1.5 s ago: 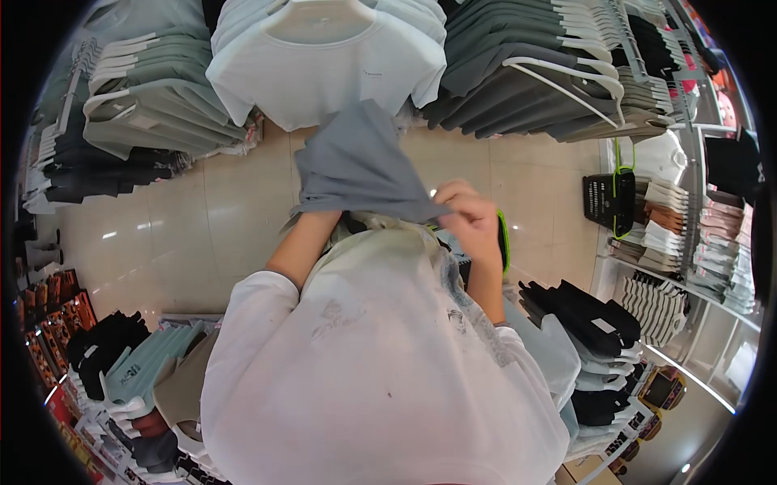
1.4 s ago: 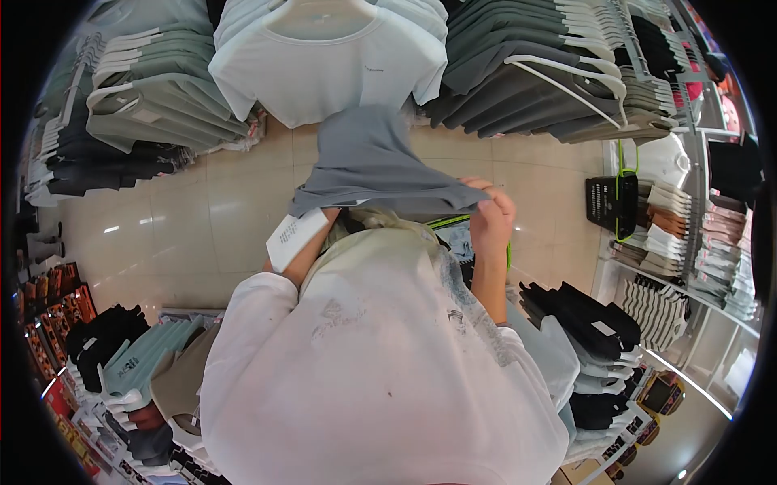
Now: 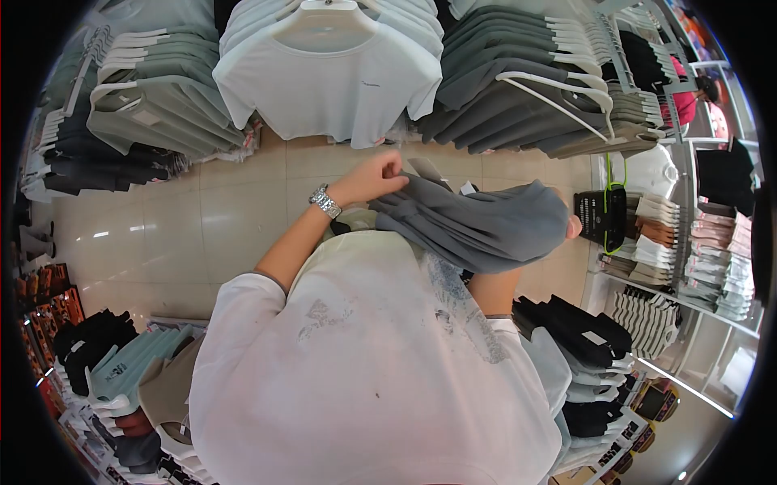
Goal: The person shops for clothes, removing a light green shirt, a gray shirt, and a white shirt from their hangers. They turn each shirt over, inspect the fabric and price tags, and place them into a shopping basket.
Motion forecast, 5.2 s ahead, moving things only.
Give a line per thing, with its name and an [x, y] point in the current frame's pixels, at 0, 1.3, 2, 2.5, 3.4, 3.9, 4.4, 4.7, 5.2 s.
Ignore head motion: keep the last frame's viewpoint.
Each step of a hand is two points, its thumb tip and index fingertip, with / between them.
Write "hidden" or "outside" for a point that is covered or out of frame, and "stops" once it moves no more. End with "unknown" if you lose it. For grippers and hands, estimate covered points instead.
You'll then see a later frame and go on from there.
gray T-shirt: [476, 223] [462, 182] [443, 168] [488, 187] [481, 226] [372, 170] [411, 188] [448, 215] [455, 267]
left hand: [405, 182]/[402, 178] [347, 84]/[363, 87] [443, 95]/[456, 115] [437, 171]/[447, 149] [430, 229]/[443, 179] [423, 208]/[438, 180] [464, 206]/[469, 206] [515, 240]/[518, 245] [490, 273]/[488, 271]
right hand: [564, 234]/[550, 236] [585, 206]/[576, 186] [434, 191]/[439, 163] [557, 161]/[533, 137] [583, 213]/[556, 190] [451, 193]/[443, 191] [395, 314]/[391, 317] [378, 317]/[373, 319] [416, 305]/[410, 304]

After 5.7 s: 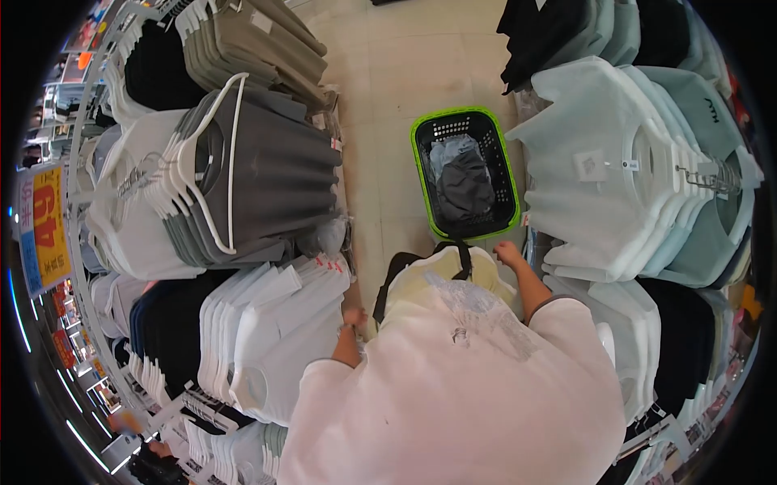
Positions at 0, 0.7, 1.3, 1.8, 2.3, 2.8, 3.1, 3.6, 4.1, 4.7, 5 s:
white T-shirt: [583, 167] [583, 167] [583, 167] [583, 167] [583, 167] [586, 159] [579, 155] [565, 139] [559, 169] [509, 266] [524, 270]
left hand: [365, 315]/[362, 311] [372, 260]/[372, 259] [365, 209]/[366, 212] [380, 185]/[381, 189] [382, 170]/[382, 173] [584, 178]/[591, 174] [634, 226]/[628, 226] [636, 246]/[622, 246] [599, 158]/[604, 154] [536, 189]/[538, 193] [582, 179]/[581, 204]
right hand: [494, 248]/[493, 252] [488, 230]/[488, 236] [489, 240]/[489, 245] [501, 285]/[497, 287] [632, 256]/[647, 265] [626, 255]/[635, 254] [597, 267]/[593, 263] [559, 251]/[552, 249] [601, 215]/[587, 218] [582, 330]/[598, 303] [584, 359]/[598, 334]

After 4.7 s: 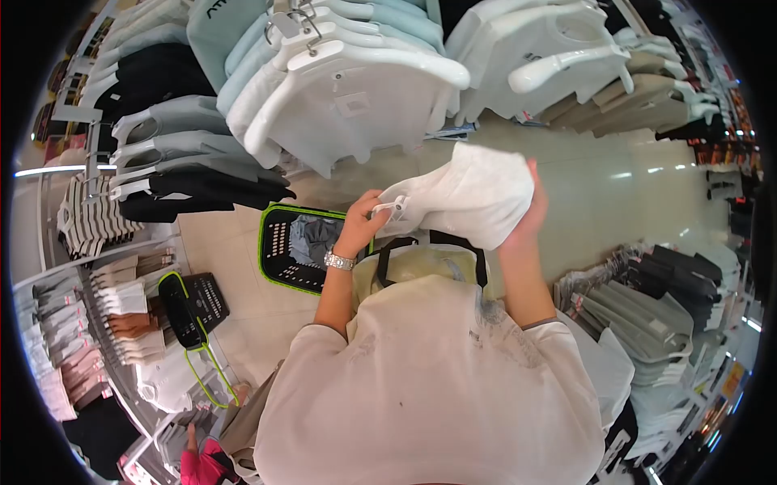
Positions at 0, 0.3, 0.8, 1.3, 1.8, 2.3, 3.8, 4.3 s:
white T-shirt: [467, 196] [469, 188] [451, 152] [491, 236] [500, 226] [495, 224] [493, 216] [487, 227]
left hand: [386, 212]/[390, 206] [363, 188]/[390, 177] [407, 149]/[452, 145] [483, 197]/[494, 178] [513, 142]/[525, 155] [513, 154]/[523, 170] [529, 176]/[540, 156] [450, 171]/[543, 163]
right hand: [529, 164]/[497, 153] [562, 163]/[532, 148] [458, 240]/[455, 210] [524, 212]/[509, 194] [599, 194]/[573, 183] [633, 205]/[608, 183] [555, 285]/[555, 224] [533, 245]/[539, 230]

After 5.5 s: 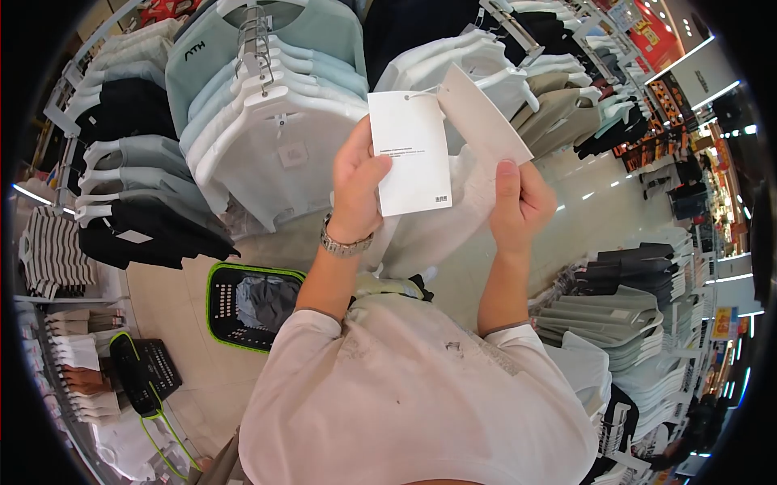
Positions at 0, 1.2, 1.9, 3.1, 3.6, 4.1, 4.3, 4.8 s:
white T-shirt: [435, 224] [383, 211] [459, 176] [373, 179] [396, 189] [401, 188] [394, 193] [442, 179]
left hand: [390, 158]/[397, 109] [291, 129]/[303, 107] [387, 204]/[379, 154] [331, 140]/[340, 138] [369, 200]/[379, 171] [384, 164]/[391, 135] [384, 165]/[388, 136] [374, 172]/[367, 152]
right hand: [495, 165]/[496, 153] [464, 171]/[468, 161] [549, 104]/[517, 92] [406, 193]/[408, 149] [436, 170]/[432, 132] [447, 172]/[439, 140] [428, 184]/[425, 151] [515, 135]/[477, 112]

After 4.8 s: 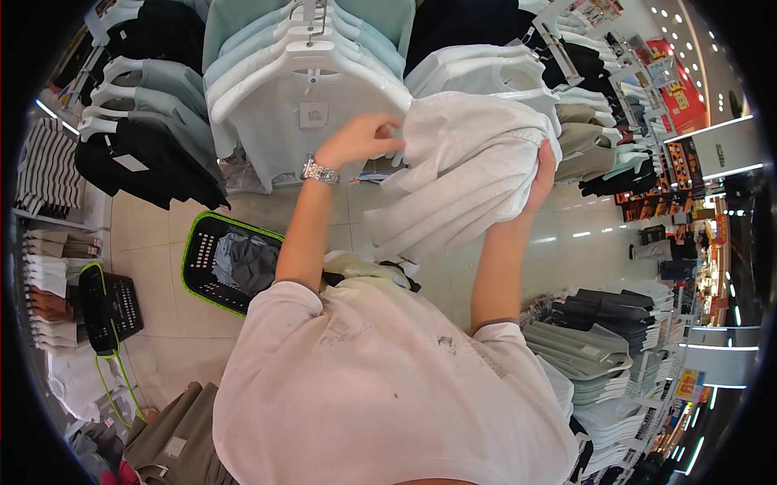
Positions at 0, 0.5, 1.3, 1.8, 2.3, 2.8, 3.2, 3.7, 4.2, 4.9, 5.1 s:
white T-shirt: [467, 167] [474, 168] [425, 153] [474, 125] [437, 120] [422, 121] [384, 124] [421, 153] [504, 190] [450, 117] [434, 167]
left hand: [399, 146]/[396, 126] [396, 149]/[401, 147] [411, 90]/[427, 100] [420, 114]/[426, 93] [376, 84]/[385, 80] [417, 111]/[420, 84] [372, 92]/[381, 85] [384, 96]/[394, 92] [403, 122]/[419, 111] [445, 140]/[450, 118] [422, 127]/[434, 109]
right hand: [551, 143]/[520, 112] [563, 150]/[541, 124] [426, 156]/[436, 137] [523, 113]/[499, 93] [511, 99]/[494, 87] [419, 122]/[420, 84] [401, 144]/[417, 146] [453, 177]/[440, 187] [620, 155]/[606, 157] [518, 50]/[499, 35] [507, 97]/[501, 86]

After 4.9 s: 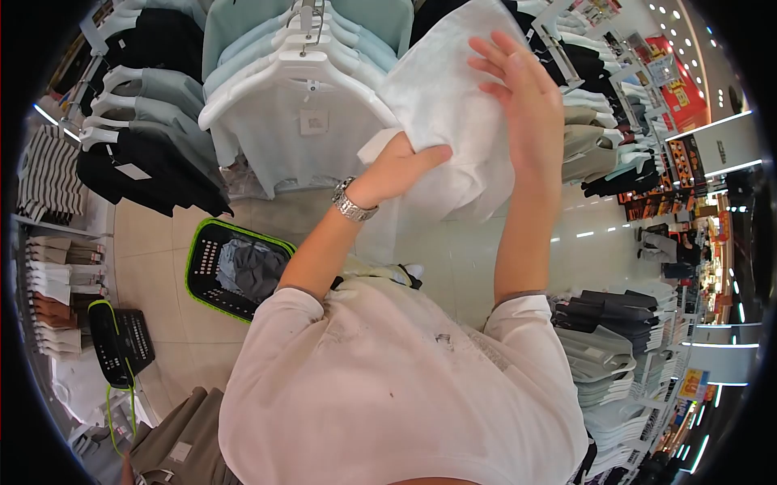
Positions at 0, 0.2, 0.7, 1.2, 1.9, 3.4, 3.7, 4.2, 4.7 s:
white T-shirt: [449, 127] [434, 178] [443, 147] [452, 162] [426, 173] [486, 159] [487, 159] [501, 133] [475, 107]
left hand: [445, 150]/[450, 127] [421, 138]/[434, 119] [399, 105]/[413, 106] [396, 103]/[412, 119] [416, 119]/[435, 120] [395, 131]/[400, 110] [386, 148]/[400, 133] [430, 164]/[440, 147] [398, 175]/[409, 139]
right hand: [517, 59]/[498, 43] [506, 106]/[501, 94] [555, 152]/[539, 141] [581, 156]/[570, 143] [451, 161]/[454, 139] [593, 170]/[582, 140] [583, 157]/[567, 128] [592, 128]/[578, 105] [564, 81]/[540, 56]

